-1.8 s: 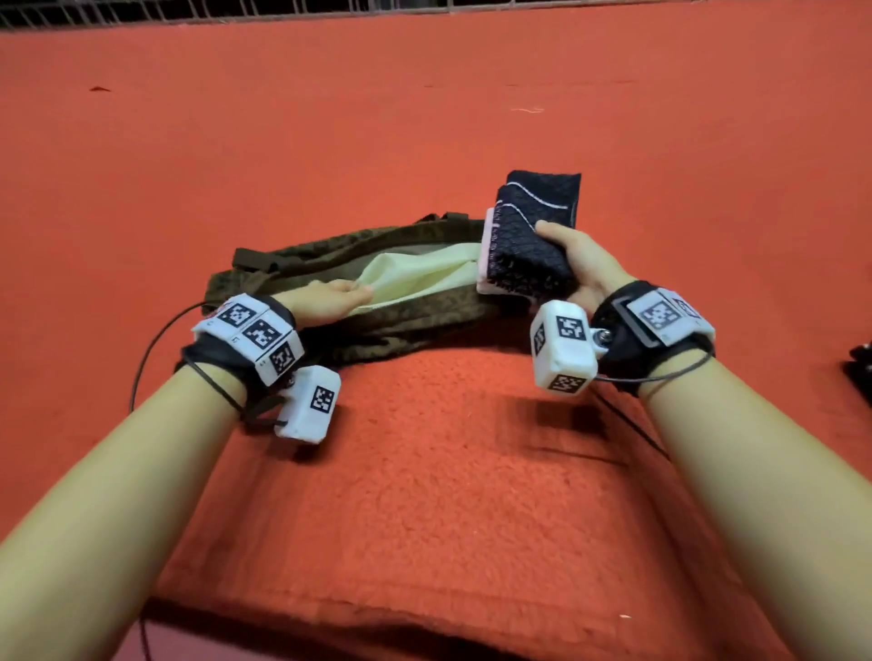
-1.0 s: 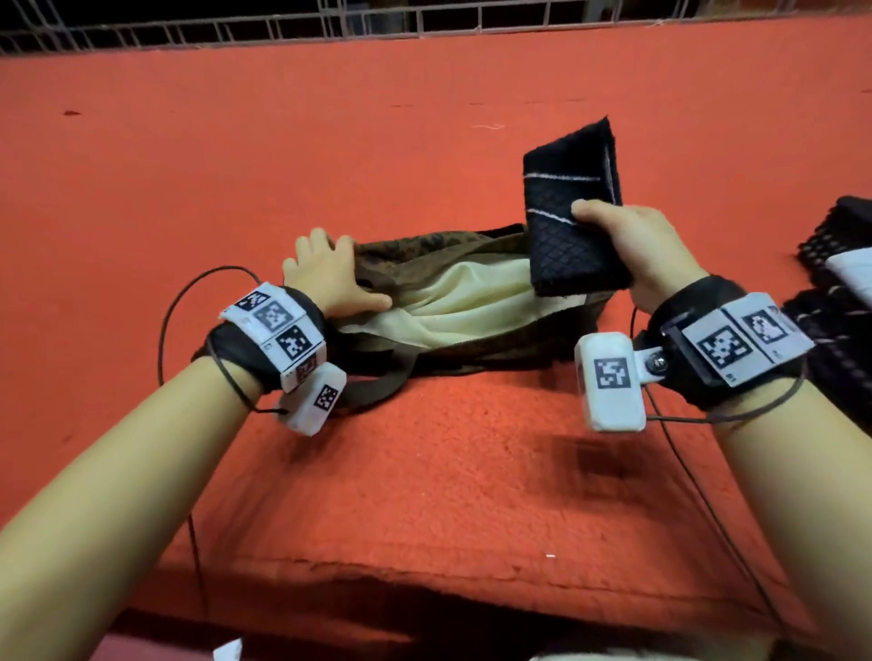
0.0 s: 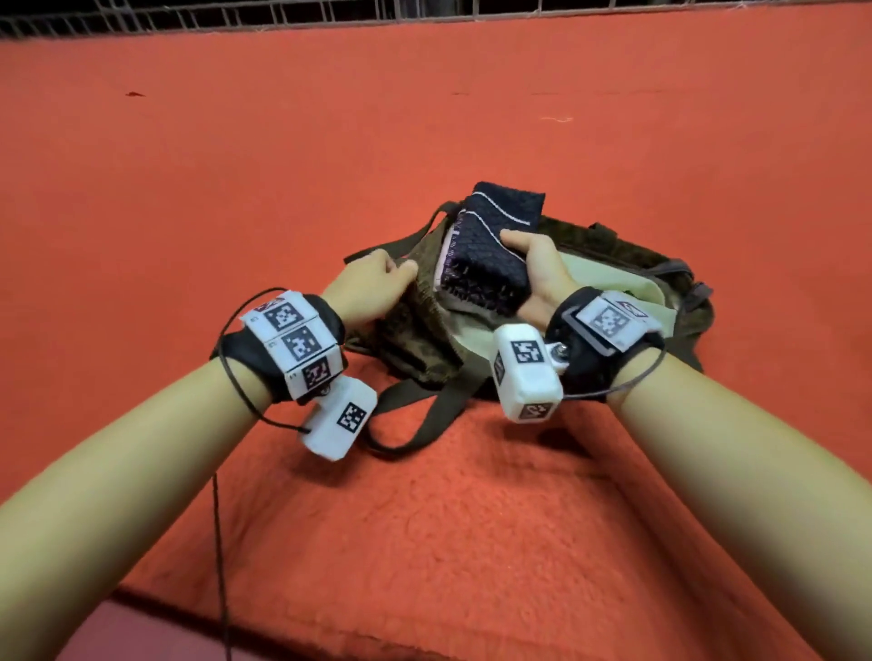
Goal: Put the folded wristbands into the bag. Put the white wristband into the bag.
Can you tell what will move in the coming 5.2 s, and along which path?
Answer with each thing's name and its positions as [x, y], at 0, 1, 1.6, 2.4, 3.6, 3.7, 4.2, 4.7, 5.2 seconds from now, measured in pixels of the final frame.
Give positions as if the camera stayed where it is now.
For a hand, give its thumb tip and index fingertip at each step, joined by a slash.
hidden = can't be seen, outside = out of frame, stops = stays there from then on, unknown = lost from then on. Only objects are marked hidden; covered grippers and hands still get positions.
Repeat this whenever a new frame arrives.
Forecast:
olive green bag with pale lining: [531, 307] [516, 317] [503, 325] [512, 293] [487, 293] [480, 294] [485, 292] [487, 307] [487, 307]
small stack of black striped and pink wristbands: [488, 252] [437, 306] [449, 312] [442, 293] [421, 282] [416, 286] [414, 293] [397, 305] [397, 305]
left hand: [420, 262]/[399, 283] [408, 296]/[431, 276] [475, 351]/[486, 290] [463, 328]/[474, 273] [382, 290]/[373, 311] [379, 292]/[364, 309] [392, 263]/[419, 241] [380, 271]/[388, 274] [545, 229]/[553, 228]
right hand: [497, 240]/[471, 246] [439, 287]/[425, 309] [493, 249]/[494, 244] [519, 378]/[505, 323] [435, 282]/[427, 296] [424, 280]/[411, 299] [415, 272]/[402, 294] [424, 293]/[409, 317] [696, 277]/[663, 290]

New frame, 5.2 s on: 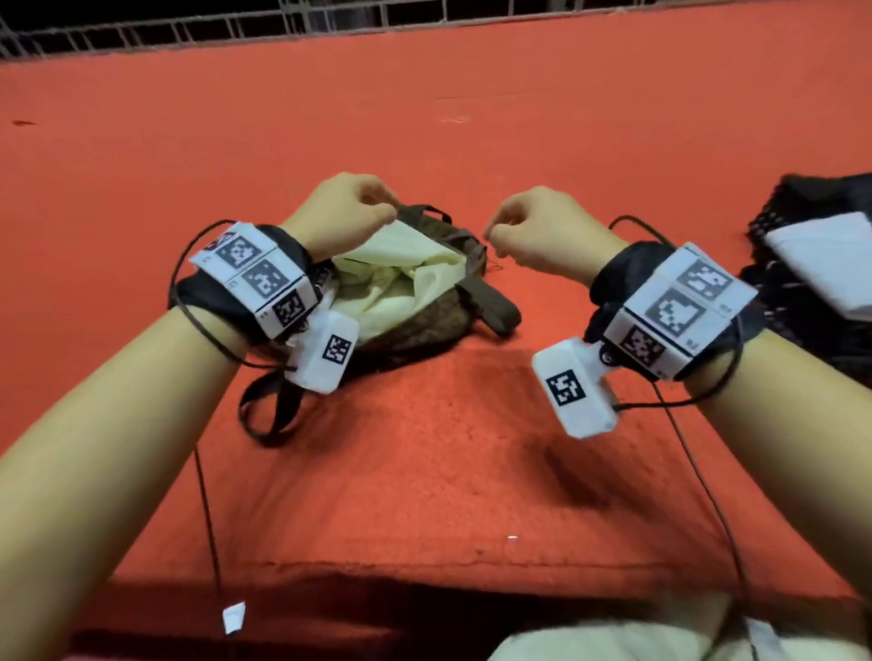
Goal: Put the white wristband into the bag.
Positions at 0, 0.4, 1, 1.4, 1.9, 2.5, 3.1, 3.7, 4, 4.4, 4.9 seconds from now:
olive green bag with pale lining: [386, 293] [386, 293] [386, 293] [386, 293] [386, 293] [386, 293] [386, 293] [386, 293] [354, 285] [364, 298] [370, 279]
wristband stack with white top: [824, 284] [824, 284] [845, 308] [836, 308] [818, 285] [641, 245] [431, 211] [348, 272] [344, 270] [347, 269] [360, 270]
left hand: [394, 208]/[407, 208] [649, 244]/[656, 252] [809, 258]/[795, 339] [831, 267]/[793, 292] [818, 265]/[846, 296] [643, 214]/[658, 247] [398, 155]/[411, 222] [291, 269]/[295, 253] [278, 248]/[295, 252] [333, 196]/[332, 174] [383, 252]/[371, 225]
right hand: [504, 232]/[489, 247] [784, 207]/[739, 207] outside/[865, 252] [858, 300]/[871, 278] [832, 278]/outside [667, 222]/[605, 248] [431, 203]/[406, 216] [348, 256]/[343, 270] [330, 261]/[332, 278] [410, 218]/[408, 247] [476, 244]/[487, 256]

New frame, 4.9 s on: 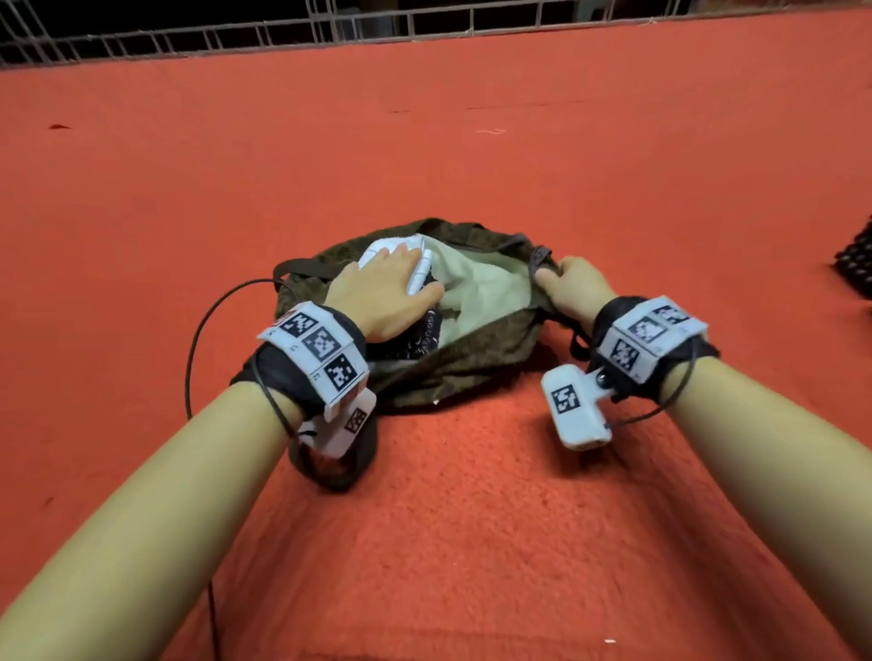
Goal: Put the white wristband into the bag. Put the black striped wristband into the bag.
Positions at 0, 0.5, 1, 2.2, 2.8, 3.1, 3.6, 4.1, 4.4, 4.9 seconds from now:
dark patterned wristband stack with pink stripes: hidden hidden hidden outside outside outside [791, 350] [850, 376] [798, 376] [749, 240]
left hand: [439, 281]/[423, 249] [462, 259]/[431, 260] [782, 242]/[773, 226] outside outside [849, 266]/[850, 320] [760, 303]/[767, 343] [820, 339]/[761, 310] [796, 334]/[743, 308] [481, 172]/[495, 158]
right hand: [537, 272]/[549, 285] [599, 281]/[609, 284] outside outside outside outside [806, 332]/[791, 353] outside/[771, 386] [794, 391]/[722, 372] [781, 223]/[673, 239]

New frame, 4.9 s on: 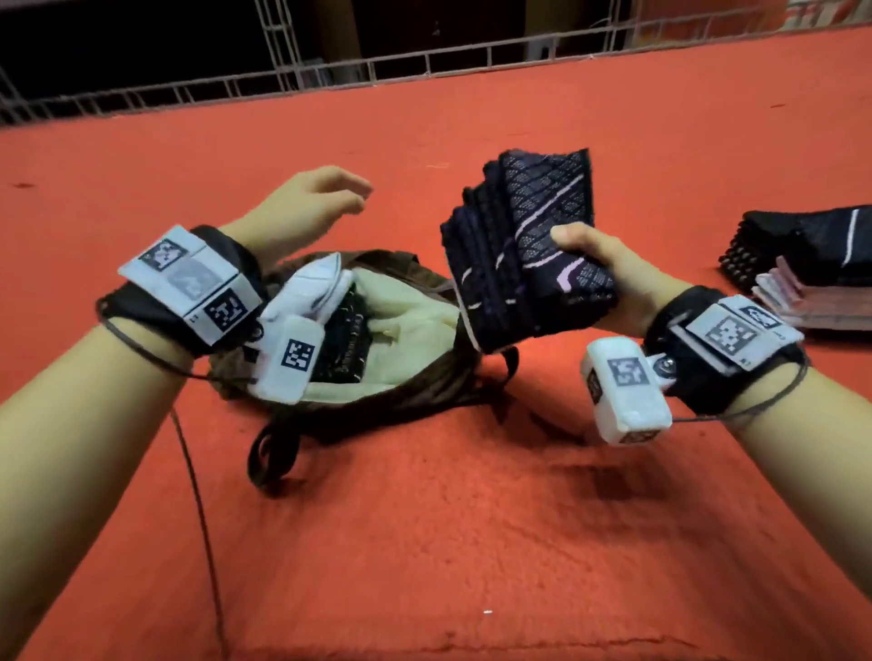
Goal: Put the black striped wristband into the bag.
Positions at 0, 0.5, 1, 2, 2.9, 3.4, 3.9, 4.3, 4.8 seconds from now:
olive green bag with pale lining: [361, 348] [361, 348] [361, 348] [368, 337] [365, 326] [367, 330] [357, 329] [340, 330] [355, 342]
wristband stack with white top: [320, 313] [320, 313] [320, 313] [320, 313] [320, 313] [320, 313] [320, 313] [320, 313] [292, 306]
dark patterned wristband stack with pink stripes: [529, 252] [404, 292] [389, 314] [409, 310] [409, 308] [396, 282] stops
left hand: [359, 209]/[374, 196] [313, 301]/[317, 285] [322, 273]/[334, 271] [425, 295]/[427, 274] [389, 343]/[417, 291] [338, 272]/[355, 271] [247, 355]/[208, 371] [153, 260]/[164, 291] [219, 305]/[212, 291]
right hand: [555, 236]/[506, 254] [401, 270]/[377, 299] [356, 300]/[370, 318] [467, 266]/[472, 279] [464, 378]/[462, 365] [444, 369]/[451, 354] [384, 337]/[383, 342] [393, 316]/[388, 323] [288, 297]/[284, 280]

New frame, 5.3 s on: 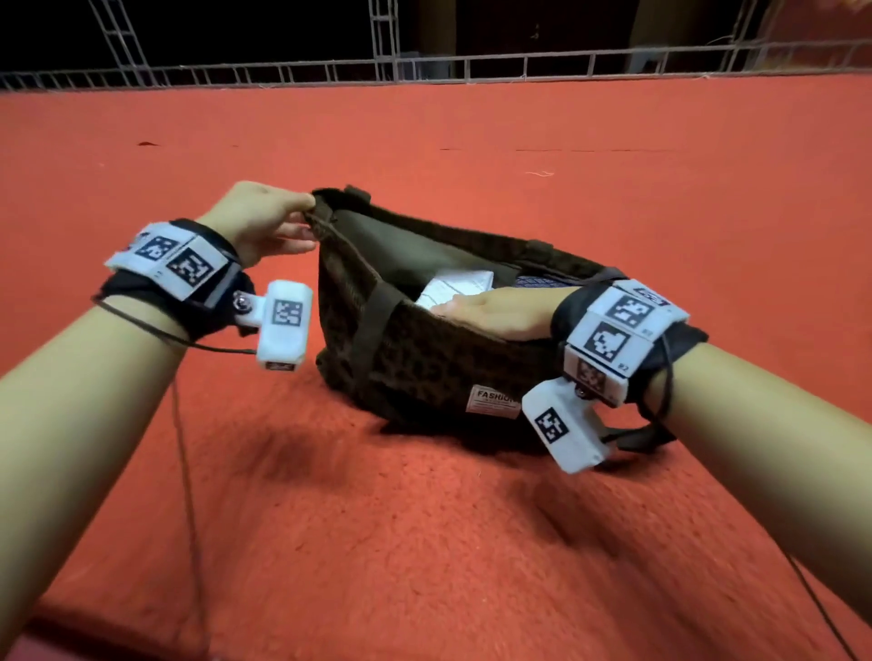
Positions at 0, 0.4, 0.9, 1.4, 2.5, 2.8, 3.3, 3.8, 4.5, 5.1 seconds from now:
olive green bag with pale lining: [450, 334] [452, 343] [426, 334] stops
small stack of black wristbands with white stripes: hidden hidden outside outside outside outside outside [868, 368] [835, 366] [861, 347]
pink and white wristband stack: outside outside outside outside outside outside outside [812, 429] [799, 415] [799, 415]
left hand: [311, 203]/[314, 211] [308, 246]/[308, 250] [530, 224]/[533, 231] outside outside outside outside [816, 338]/[788, 361] [789, 338]/[787, 356] [830, 322]/[829, 366]
right hand: [439, 307]/[441, 314] [464, 287]/[460, 311] [647, 298]/[616, 312] outside outside outside outside outside [831, 428]/[845, 347] [868, 405]/[871, 333]

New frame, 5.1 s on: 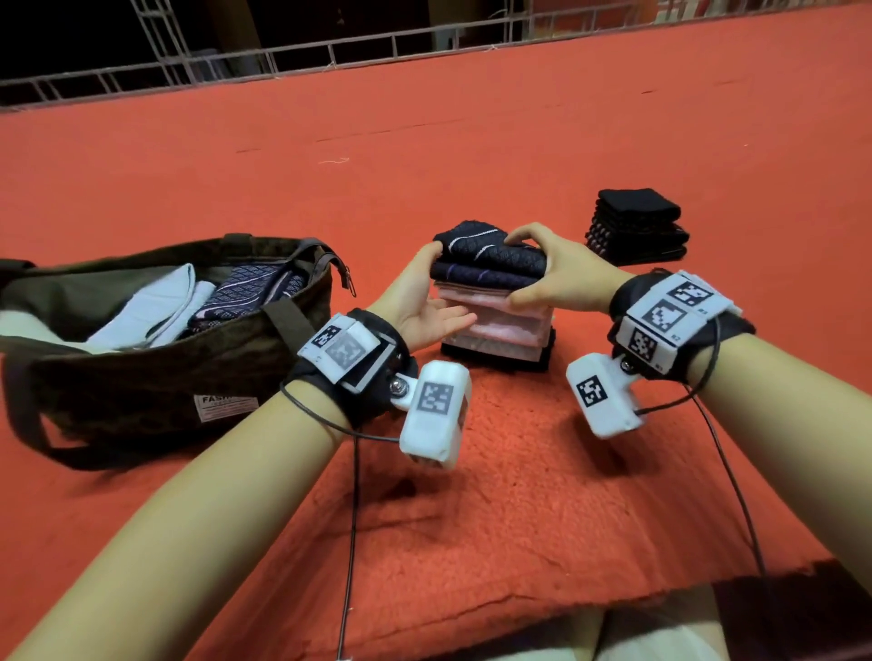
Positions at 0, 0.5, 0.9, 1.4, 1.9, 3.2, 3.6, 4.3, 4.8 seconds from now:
olive green bag with pale lining: [166, 348] [166, 348] [166, 348] [166, 348] [262, 346] [149, 352] [145, 370] stops
small stack of black wristbands with white stripes: [488, 259] [463, 202] [295, 146] [79, 206] outside [7, 295] outside [141, 258] [193, 265]
left hand: [457, 246]/[477, 280] [434, 176]/[444, 192] [290, 96]/[301, 119] [19, 246]/[28, 239] [23, 322]/[25, 339] outside [17, 284]/[13, 272] [151, 236]/[168, 215] [230, 257]/[253, 226]
right hand: [507, 303]/[503, 246] [481, 194]/[502, 161] [323, 161]/[319, 175] [163, 184]/[136, 213] [51, 250]/[31, 270] [83, 311]/[104, 325] [19, 340]/[85, 348] [239, 260]/[231, 253] [284, 260]/[295, 271]

